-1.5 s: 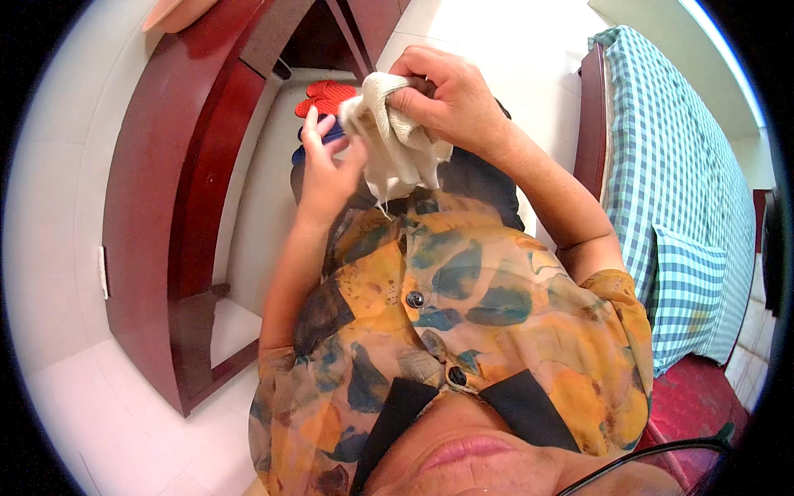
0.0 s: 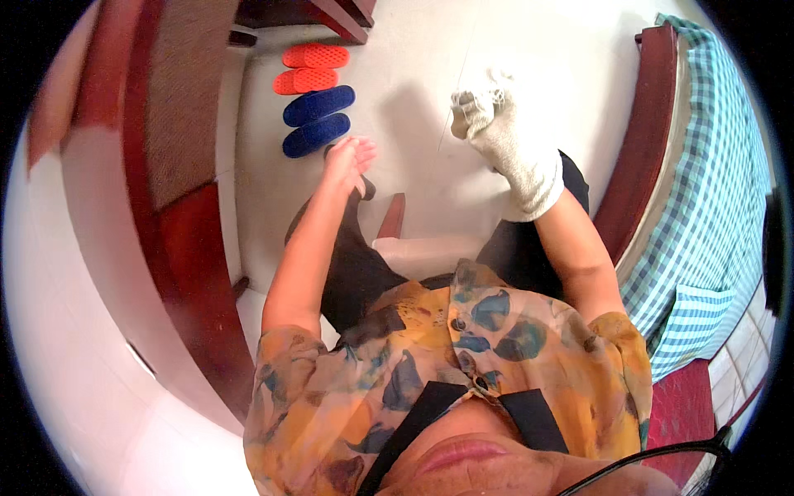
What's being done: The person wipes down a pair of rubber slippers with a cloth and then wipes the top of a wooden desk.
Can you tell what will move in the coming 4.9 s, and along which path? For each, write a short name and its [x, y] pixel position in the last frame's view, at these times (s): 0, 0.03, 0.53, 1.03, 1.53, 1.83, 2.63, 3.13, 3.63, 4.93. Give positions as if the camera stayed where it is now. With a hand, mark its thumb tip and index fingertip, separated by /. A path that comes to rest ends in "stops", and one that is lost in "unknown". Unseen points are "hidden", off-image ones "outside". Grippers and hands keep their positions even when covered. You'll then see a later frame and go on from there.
white cloth: [509, 143] [506, 146] [494, 98] [472, 72] [462, 72] [466, 70] [528, 99] [597, 204] [617, 260] [648, 300]
red rubber slipper: [305, 82] [305, 82] [305, 82] [305, 82] [305, 82] [314, 71] [397, 141] [459, 105] [503, 290] [544, 266]
red rubber slipper: [315, 57] [315, 57] [315, 57] [315, 57] [315, 57] [329, 32] [427, 116] stops
blue rubber slipper: [315, 135] [315, 135] [315, 135] [326, 136] [390, 91] [453, 94] stops
blue rubber slipper: [319, 105] [319, 105] [319, 105] [323, 104] [440, 93] [483, 88] stops
left hand: [355, 137]/[363, 138] [355, 135]/[361, 136] [318, 128]/[307, 134] [304, 133]/[294, 139] [403, 94]/[403, 88] [310, 49]/[300, 51] [400, 132]/[399, 140] [417, 108]/[422, 79] [550, 276]/[562, 239] [451, 272]/[530, 202]
right hand: [493, 81]/[488, 89] [488, 84]/[484, 91] [489, 68]/[467, 64] [485, 51]/[465, 54] [477, 45]/[463, 51] [485, 44]/[472, 52] [509, 51]/[495, 51] [594, 132]/[592, 120] [617, 217]/[625, 195] [634, 270]/[655, 253]

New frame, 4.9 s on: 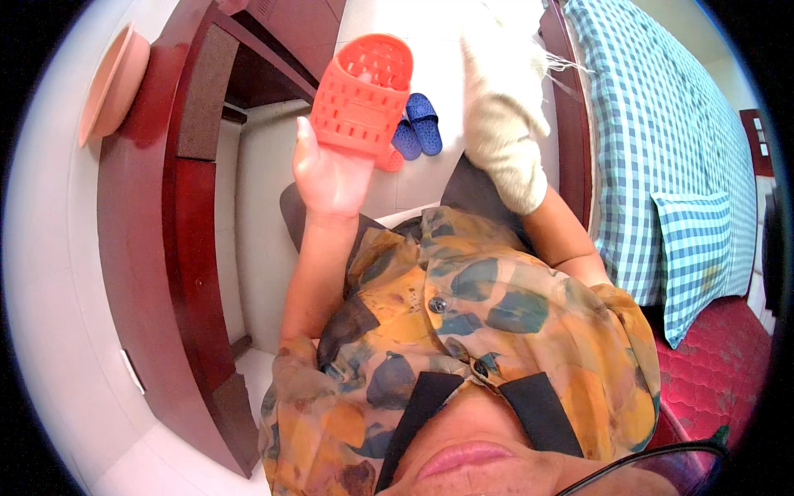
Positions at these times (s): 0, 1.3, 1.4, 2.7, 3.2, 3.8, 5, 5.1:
white cloth: [506, 105] [422, 125] [428, 107] [303, 115] [474, 55] [390, 102] [450, 163] [446, 169]
red rubber slipper: [362, 99] [336, 86] [345, 107] [354, 52] [356, 120] [356, 132] [373, 129] [364, 138]
left hand: [303, 112]/[346, 81] [323, 115]/[353, 87] [320, 112]/[353, 83] [313, 128]/[341, 91] [320, 131]/[337, 105] [314, 132]/[337, 108] [292, 137]/[323, 120] [297, 132]/[337, 108]
right hand: [458, 86]/[445, 58] [395, 113]/[371, 73] [404, 105]/[382, 63] [372, 156]/[367, 129] [471, 16]/[480, 7] [412, 120]/[401, 102] [408, 109]/[409, 102] [398, 117]/[400, 109]

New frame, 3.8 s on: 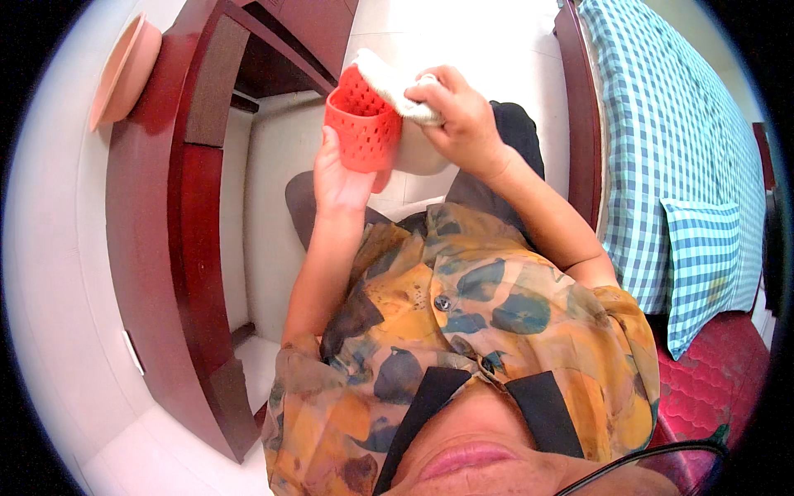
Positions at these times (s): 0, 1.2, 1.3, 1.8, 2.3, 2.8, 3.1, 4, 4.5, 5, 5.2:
white cloth: [399, 93] [458, 158] [454, 163] [384, 60] [466, 100] [411, 153] [346, 109] [366, 126] [326, 57] [410, 157] [329, 124]
red rubber slipper: [365, 122] [380, 116] [371, 125] [363, 130] [332, 130] [298, 128] [294, 113] [270, 157] [296, 156] [291, 140] [309, 143]
left hand: [324, 120]/[348, 97] [301, 123]/[333, 109] [306, 118]/[347, 96] [301, 134]/[343, 96] [300, 131]/[327, 96] [262, 128]/[279, 98] [274, 126]/[294, 96] [231, 178]/[277, 101] [254, 149]/[313, 100] [246, 156]/[284, 103] [290, 144]/[306, 98]
right hand: [422, 112]/[411, 93] [418, 101]/[421, 94] [407, 108]/[410, 100] [393, 108]/[382, 73] [452, 56]/[453, 45] [431, 139]/[422, 122] [370, 143]/[350, 126] [390, 178]/[374, 169] [334, 93]/[328, 63] [413, 151]/[398, 118] [355, 156]/[319, 134]

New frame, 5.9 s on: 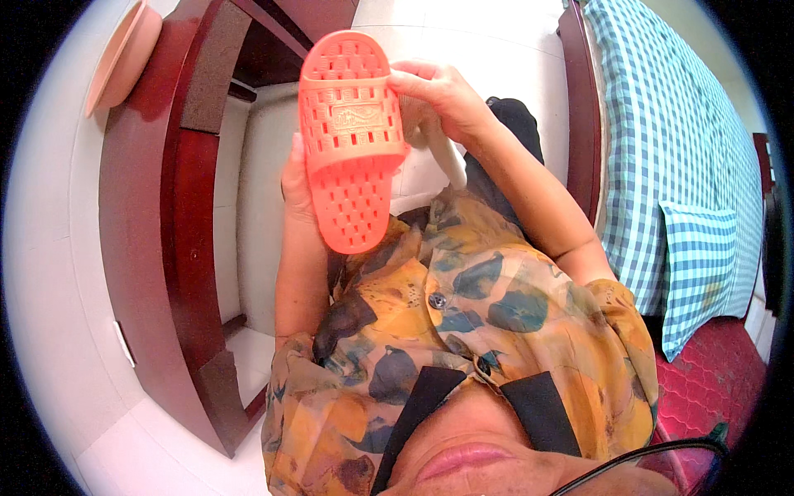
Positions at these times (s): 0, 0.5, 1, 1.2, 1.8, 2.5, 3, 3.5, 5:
white cloth: [432, 139] [430, 143] [378, 113] [404, 168] [334, 123] [429, 155] [445, 74] [379, 97] [475, 86]
red rubber slipper: [350, 139] [355, 120] [312, 96] [302, 105] [363, 156] [354, 113] [378, 139] [358, 131] [300, 121]
left hand: [286, 133]/[337, 106] [331, 140]/[335, 128] [301, 116]/[323, 105] [290, 121]/[297, 114] [346, 136]/[338, 126] [330, 129]/[339, 127] [355, 144]/[356, 147] [338, 141]/[342, 137] [291, 140]/[314, 130]
right hand: [393, 75]/[378, 77] [401, 59]/[397, 65] [360, 176]/[357, 159] [399, 142]/[399, 131] [349, 130]/[346, 109] [427, 119]/[420, 114] [474, 6]/[432, 2] [388, 134]/[387, 88] [463, 65]/[475, 52]

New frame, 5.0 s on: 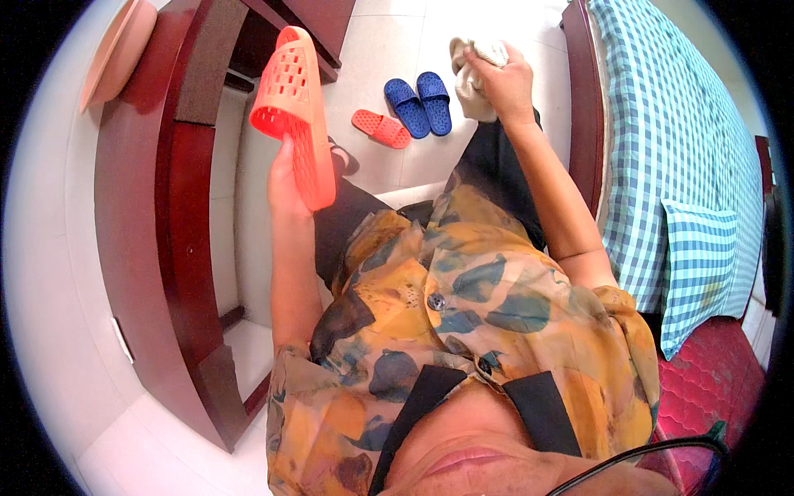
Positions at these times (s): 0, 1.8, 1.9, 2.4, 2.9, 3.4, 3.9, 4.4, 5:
white cloth: [474, 77] [396, 53] [402, 59] [393, 59] [393, 31] [304, 30] outside [418, 14] [389, 22]
red rubber slipper: [295, 114] [283, 134] [283, 118] [291, 94] stops
red rubber slipper: [381, 128] [381, 128] [381, 128] [347, 127] [329, 69] [299, 51] [296, 33] [303, 17] [317, 39]
left hand: [286, 135]/[308, 123] [275, 157]/[289, 161] [281, 154]/[291, 164] [373, 146]/[359, 140] [338, 89]/[340, 90] [306, 65]/[316, 58] [311, 53]/[316, 52] [305, 46]/[311, 42] [311, 69]/[317, 57]
right hand: [461, 56]/[474, 43] [408, 29]/[406, 31] [411, 34]/[408, 37] [407, 41]/[403, 49] [400, 18]/[403, 20] [316, 54]/[315, 38] [376, 5]/outside [410, 15]/[420, 11] [397, 29]/[405, 22]

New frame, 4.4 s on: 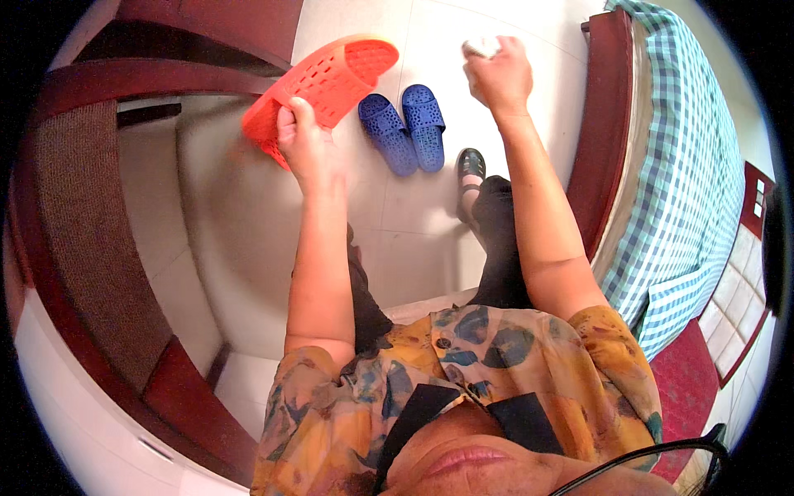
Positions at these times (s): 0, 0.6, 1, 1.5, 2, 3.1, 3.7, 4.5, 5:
white cloth: [480, 50] [430, 45] [365, 101] [396, 97] [416, 69] [419, 106] [423, 53] [417, 124] [435, 94]
red rubber slipper: [320, 89] [327, 98] [316, 101] [331, 101] [333, 103] [369, 117] [361, 124] [351, 108] [277, 134]
left hand: [300, 96]/[307, 83] [299, 109]/[307, 88] [303, 103]/[313, 85] [291, 103]/[304, 96] [364, 104]/[361, 102] [278, 98]/[299, 95] [352, 112]/[343, 110] [317, 98]/[318, 93] [258, 155]/[272, 157]
right hand: [469, 49]/[484, 44] [442, 62]/[454, 52] [380, 131]/[379, 114] [388, 75]/[396, 64] [402, 78]/[412, 53] [402, 76]/[387, 69] [413, 60]/[420, 42] [389, 97]/[393, 95] [436, 90]/[441, 84]

